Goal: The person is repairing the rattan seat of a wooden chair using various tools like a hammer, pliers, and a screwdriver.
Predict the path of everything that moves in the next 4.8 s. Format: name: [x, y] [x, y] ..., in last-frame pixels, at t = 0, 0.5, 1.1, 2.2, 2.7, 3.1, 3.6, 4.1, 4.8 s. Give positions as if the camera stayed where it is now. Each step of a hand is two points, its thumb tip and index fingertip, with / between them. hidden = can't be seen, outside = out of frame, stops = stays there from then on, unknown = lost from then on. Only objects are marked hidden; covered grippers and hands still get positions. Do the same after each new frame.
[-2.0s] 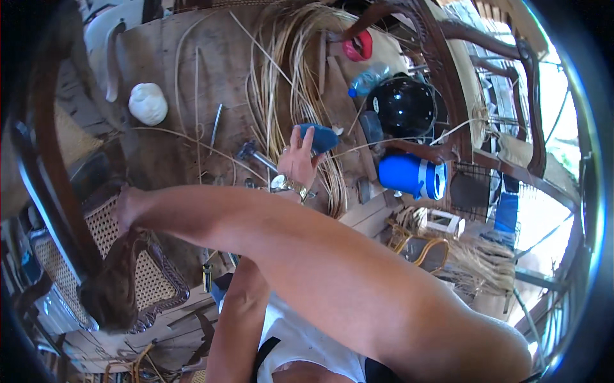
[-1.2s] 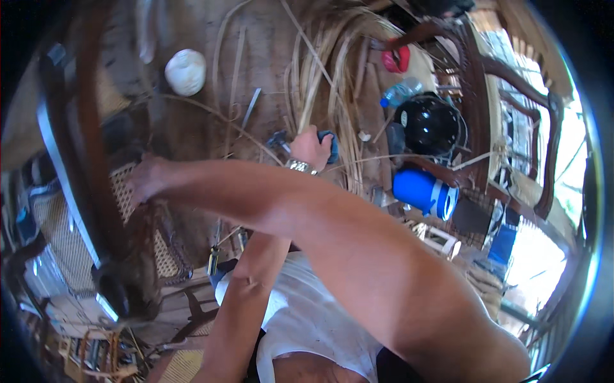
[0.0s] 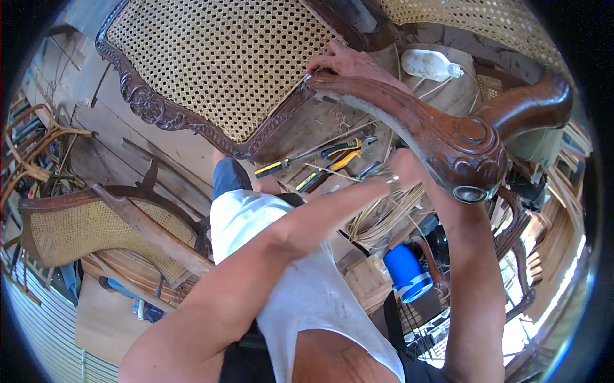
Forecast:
left hand: [420, 168]/[417, 166] [317, 124]/[317, 119] [302, 136]/[304, 129] [300, 78]/[299, 76] [301, 77]/[299, 75] [286, 78]/[291, 70] [295, 83]/[295, 75] stops

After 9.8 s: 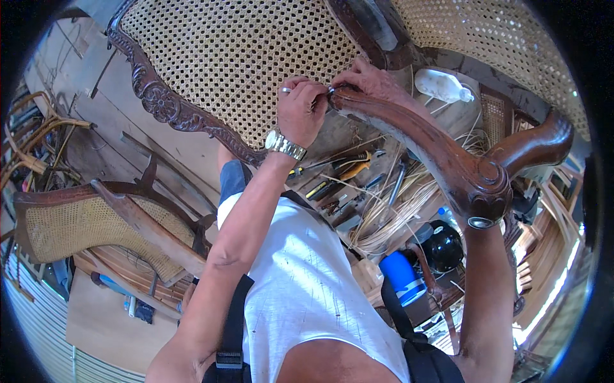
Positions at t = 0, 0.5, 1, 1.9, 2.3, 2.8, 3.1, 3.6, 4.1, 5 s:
metal-handled hammer: [397, 185] [397, 185] [397, 185] [397, 185] [397, 185] [397, 185] [397, 185] [397, 185] [394, 189] [358, 218]
left hand: [321, 98]/[324, 89] [323, 97]/[327, 81] [323, 98]/[320, 64] [322, 96]/[325, 62] [319, 92]/[322, 65] [305, 90]/[306, 60] [302, 88]/[308, 60] [302, 88]/[303, 59] [305, 88]/[310, 60] [318, 96]/[323, 65]
right hand: [338, 103]/[333, 84] [339, 101]/[335, 84] [343, 101]/[337, 84] [345, 193]/[349, 174] [353, 186]/[358, 178] [361, 224]/[372, 218] [375, 222]/[381, 221] [394, 207]/[403, 204] [402, 170]/[409, 170] [362, 230]/[358, 232]

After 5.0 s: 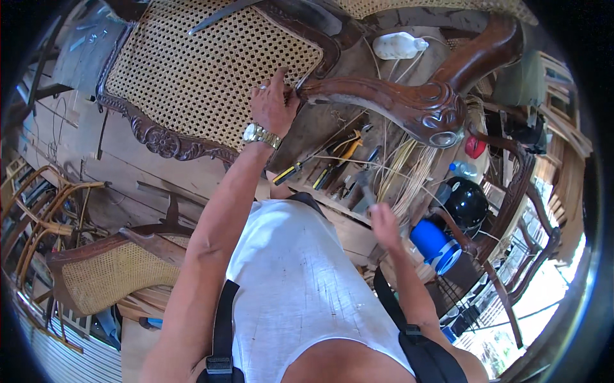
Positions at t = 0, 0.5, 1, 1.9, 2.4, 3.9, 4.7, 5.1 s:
metal-handled hammer: [368, 194] [319, 101] [304, 103] [301, 101] [303, 103] [361, 169] [323, 37] [271, 56]
left hand: [293, 96]/[285, 69] [296, 95]/[287, 66] [298, 94]/[288, 63] [300, 93]/[294, 67] [300, 91]/[290, 60] [294, 91]/[296, 85] [263, 113]/[261, 111] [281, 118]/[282, 114]
right hand: [376, 204]/[373, 208] [317, 128]/[320, 130] [312, 125]/[317, 106] [313, 124]/[315, 109] [314, 126]/[317, 111] [359, 180]/[367, 178] [323, 66]/[332, 53] [301, 75]/[291, 54]

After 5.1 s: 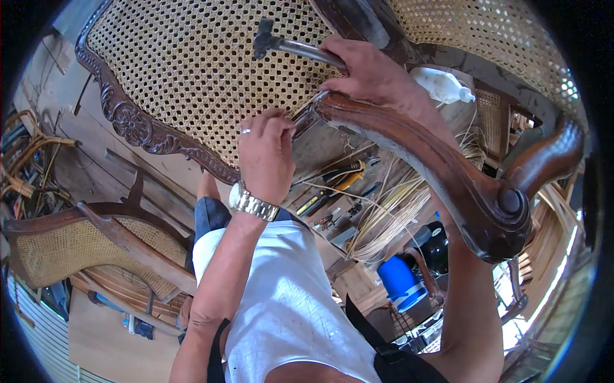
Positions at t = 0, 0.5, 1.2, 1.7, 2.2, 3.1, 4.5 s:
metal-handled hammer: [299, 49] [285, 60] [283, 68] [279, 70] [274, 71] stops
left hand: [285, 128]/[288, 124] [291, 130]/[293, 124] [286, 126]/[290, 121] [290, 127]/[294, 120] [292, 98]/[289, 90] [297, 107]/[300, 98] [300, 105]/[293, 87]
right hand: [326, 83]/[322, 54] [318, 90]/[310, 62] [317, 90]/[308, 67] [317, 84]/[305, 65] stops

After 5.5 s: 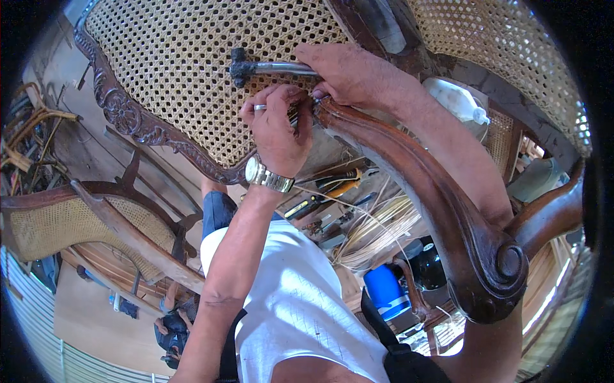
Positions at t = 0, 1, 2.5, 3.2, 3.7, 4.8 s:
metal-handled hammer: [274, 68] [365, 86] [351, 89] [350, 90] [356, 87] [351, 92]
left hand: [299, 107]/[298, 91] [307, 105]/[301, 78] [302, 102]/[297, 71] [306, 105]/[300, 71] [306, 104]/[301, 74] [305, 103]/[301, 78]
right hand: [318, 88]/[307, 62] [391, 99]/[383, 78] [381, 103]/[373, 86] [382, 103]/[374, 86] [382, 104]/[376, 84] [379, 108]/[374, 91]

